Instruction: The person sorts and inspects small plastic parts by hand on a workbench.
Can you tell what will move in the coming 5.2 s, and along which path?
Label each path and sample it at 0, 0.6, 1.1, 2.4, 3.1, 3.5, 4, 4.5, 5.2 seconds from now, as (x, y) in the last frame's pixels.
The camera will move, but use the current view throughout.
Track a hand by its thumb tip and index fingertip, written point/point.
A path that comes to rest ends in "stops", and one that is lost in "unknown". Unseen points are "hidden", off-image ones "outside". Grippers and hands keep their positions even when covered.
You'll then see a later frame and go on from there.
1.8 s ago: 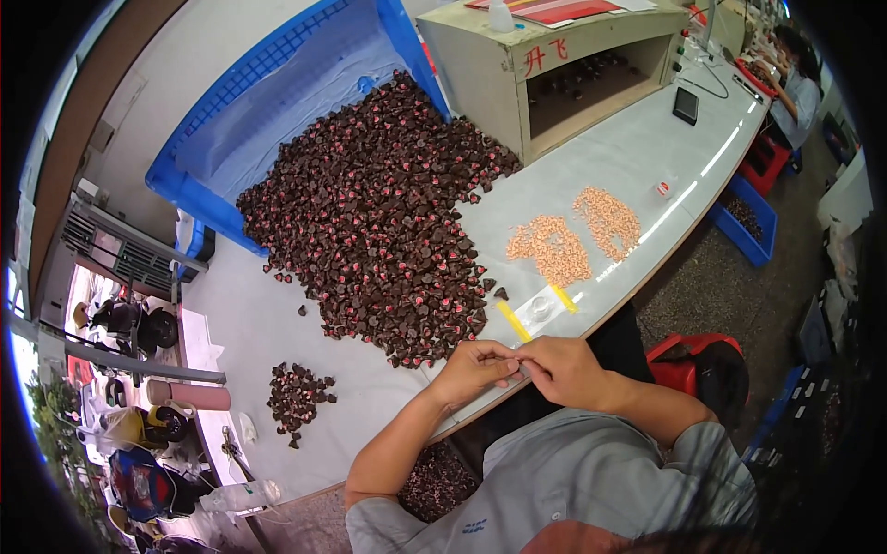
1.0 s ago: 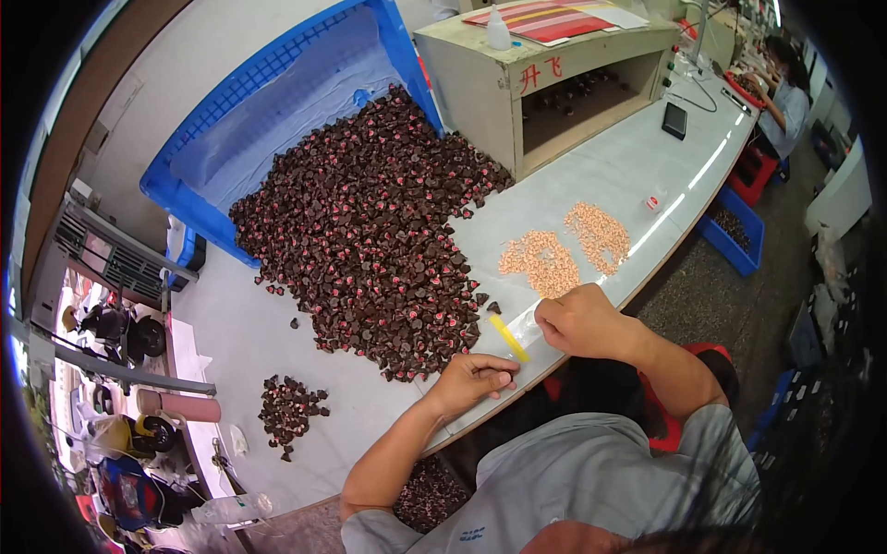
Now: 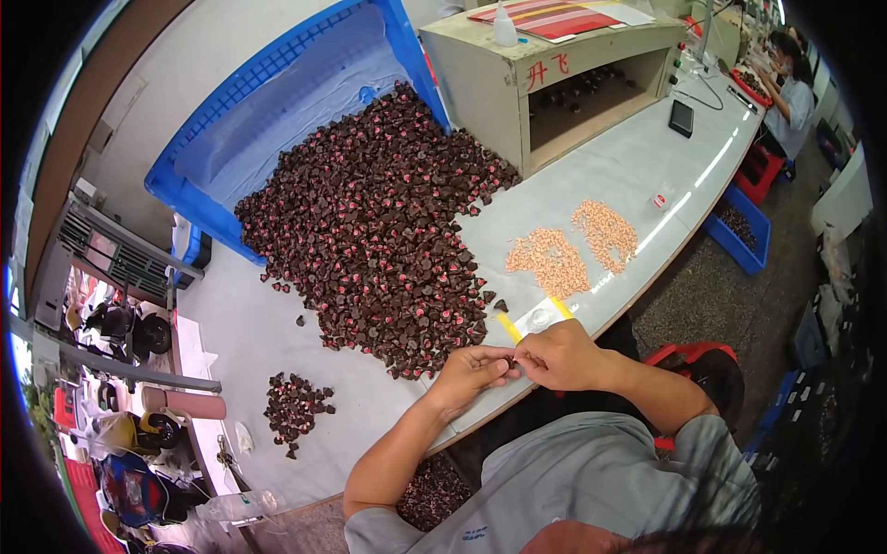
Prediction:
small dark brown plastic part: (510, 361) (509, 363) (511, 363) (517, 383) (517, 367) (514, 367) (512, 369) (510, 372) hidden
left hand: (506, 362)/(515, 352) (506, 364)/(513, 355) (507, 364)/(514, 354) (514, 376)/(516, 377) (511, 367)/(518, 360) (508, 364)/(517, 357) (507, 366)/(516, 359) (506, 369)/(515, 365) (312, 388)/(299, 375)
right hand: (525, 357)/(528, 354) (607, 271)/(606, 268) (621, 272)/(622, 270) (524, 377)/(526, 370) (557, 317)/(565, 312) (542, 338)/(547, 334) (521, 363)/(526, 357) (519, 359)/(527, 344) (600, 271)/(607, 271)

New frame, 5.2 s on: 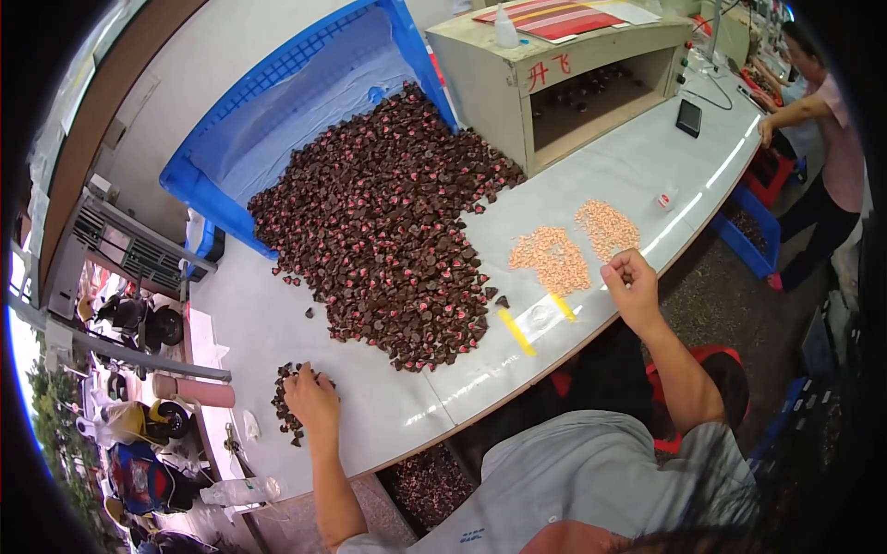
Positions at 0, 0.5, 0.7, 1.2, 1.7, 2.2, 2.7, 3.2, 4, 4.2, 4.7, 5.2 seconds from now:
small dark brown plastic part: hidden hidden hidden hidden (483, 354) (510, 367) (525, 368) (524, 370) (527, 358) stops
left hand: (322, 374)/(310, 361) (476, 350)/(470, 338) (481, 349)/(477, 337) (489, 366)/(493, 357) (493, 362)/(496, 350) (514, 365)/(519, 355) (526, 365)/(529, 361) (524, 362)/(527, 361) (525, 360)/(531, 350) (524, 358)/(531, 348) stops
right hand: (607, 270)/(613, 270) (595, 285)/(599, 284) (601, 287)/(603, 283) (586, 289)/(591, 286) (590, 287)/(593, 287) (582, 306)/(586, 304) (535, 364)/(540, 358) (536, 360)/(538, 355) (565, 312)/(570, 307) (565, 312)/(569, 307) (538, 353)/(540, 347) (532, 358)/(535, 354)

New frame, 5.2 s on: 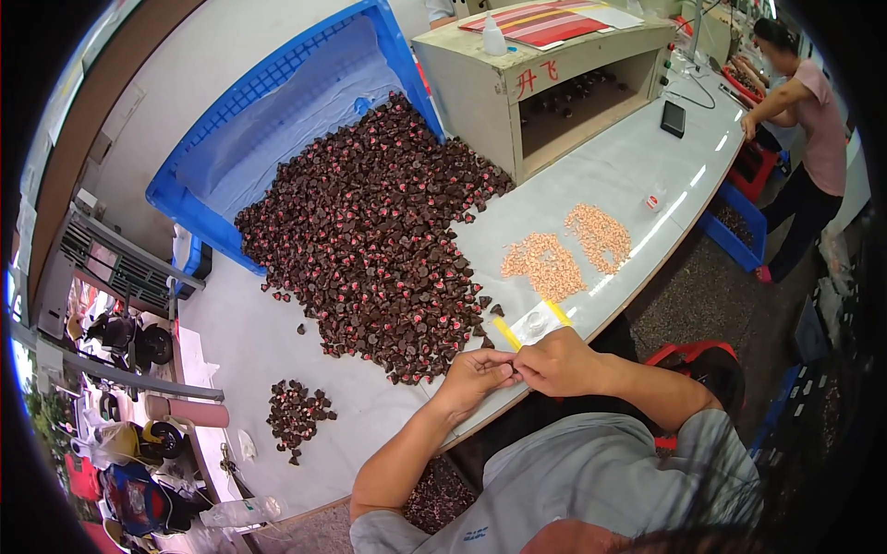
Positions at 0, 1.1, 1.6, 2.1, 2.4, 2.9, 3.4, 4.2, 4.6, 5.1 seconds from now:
right hand: (524, 367)/(527, 363) (620, 270)/(620, 269) (618, 275)/(621, 273) (614, 277)/(619, 277) (612, 280)/(618, 280) (550, 342)/(557, 335) (519, 368)/(521, 364) (555, 318)/(558, 314) (553, 319)/(561, 315) (536, 355)/(539, 350)

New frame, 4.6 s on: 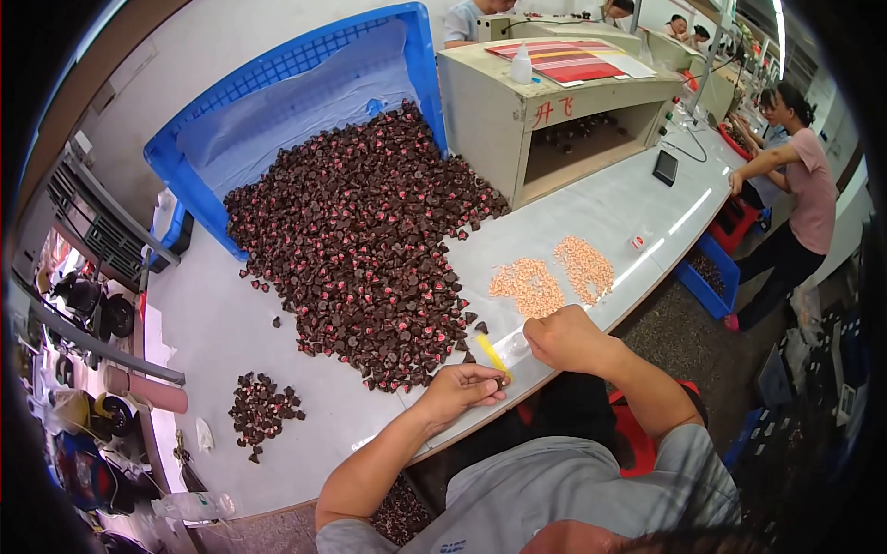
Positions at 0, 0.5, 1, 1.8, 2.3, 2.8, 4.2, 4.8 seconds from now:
small dark brown plastic part: (500, 382) (501, 380) (499, 383) (442, 375) hidden hidden hidden hidden
left hand: (495, 383)/(503, 374) (494, 381)/(503, 372) (493, 384)/(502, 375) (428, 366)/(429, 351) (319, 386)/(308, 371) (359, 389)/(356, 379) (495, 392)/(502, 382) (496, 391)/(501, 382)
right hand: (536, 341)/(544, 337) (518, 372)/(522, 368) (507, 375)/(514, 365) (571, 312)/(575, 309) (569, 316)/(574, 315) (567, 321)/(568, 318) (575, 344)/(563, 330) (569, 331)/(571, 329)

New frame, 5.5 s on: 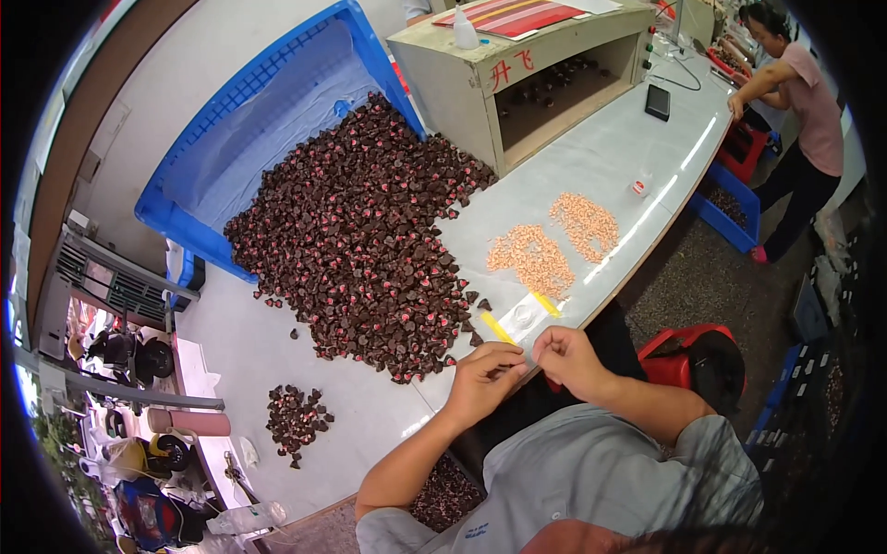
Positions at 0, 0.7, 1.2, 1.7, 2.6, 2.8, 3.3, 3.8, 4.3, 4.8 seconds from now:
small dark brown plastic part: (523, 366) (525, 375) (522, 379) (519, 368) (513, 350) (510, 351) (506, 354) (509, 355) (512, 357) (516, 366)
left hand: (521, 366)/(523, 358) (520, 376)/(522, 373) (521, 379)/(523, 380) (520, 371)/(526, 361) (506, 353)/(515, 340) (504, 352)/(513, 341) (502, 354)/(510, 343) (505, 358)/(511, 346) (508, 358)/(513, 346) (511, 361)/(516, 357)
right hand: (537, 354)/(537, 355) (535, 367)/(537, 360) (533, 376)/(535, 372) (547, 329)/(548, 325) (526, 340)/(530, 336) (522, 346)/(524, 342) (519, 353)/(523, 350) (614, 253)/(617, 253) (601, 268)/(605, 266) (520, 357)/(521, 349)

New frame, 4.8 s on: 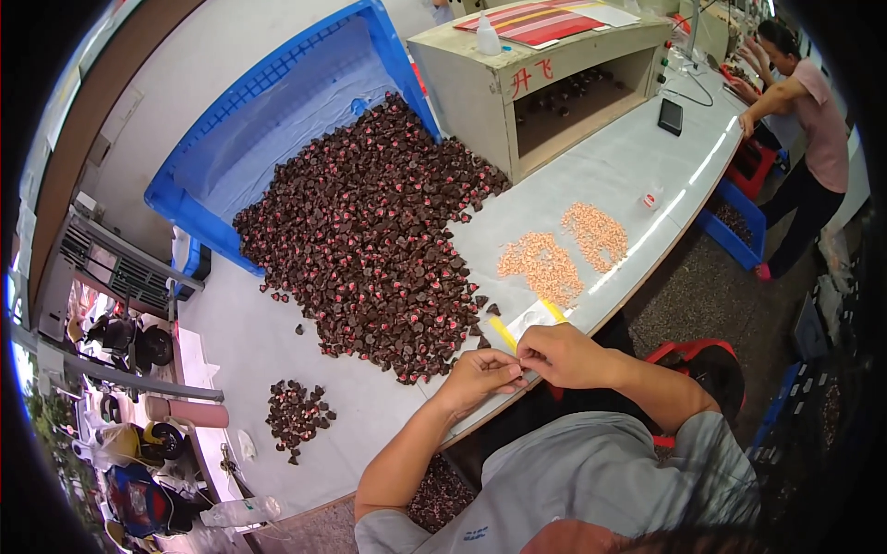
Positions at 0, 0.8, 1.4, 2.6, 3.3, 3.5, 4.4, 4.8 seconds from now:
left hand: (517, 366)/(522, 363) (521, 369)/(524, 370) (517, 359)/(524, 352) (511, 367)/(520, 360) (359, 352)/(348, 340) (322, 383)/(311, 371) (373, 323)/(339, 311) (309, 295)/(293, 289)
right hand: (526, 362)/(528, 355) (533, 369)/(533, 362) (547, 315)/(555, 310) (519, 361)/(525, 343) (605, 271)/(608, 270) (603, 273)/(606, 271) (598, 277)/(599, 278) (600, 280)/(601, 280)

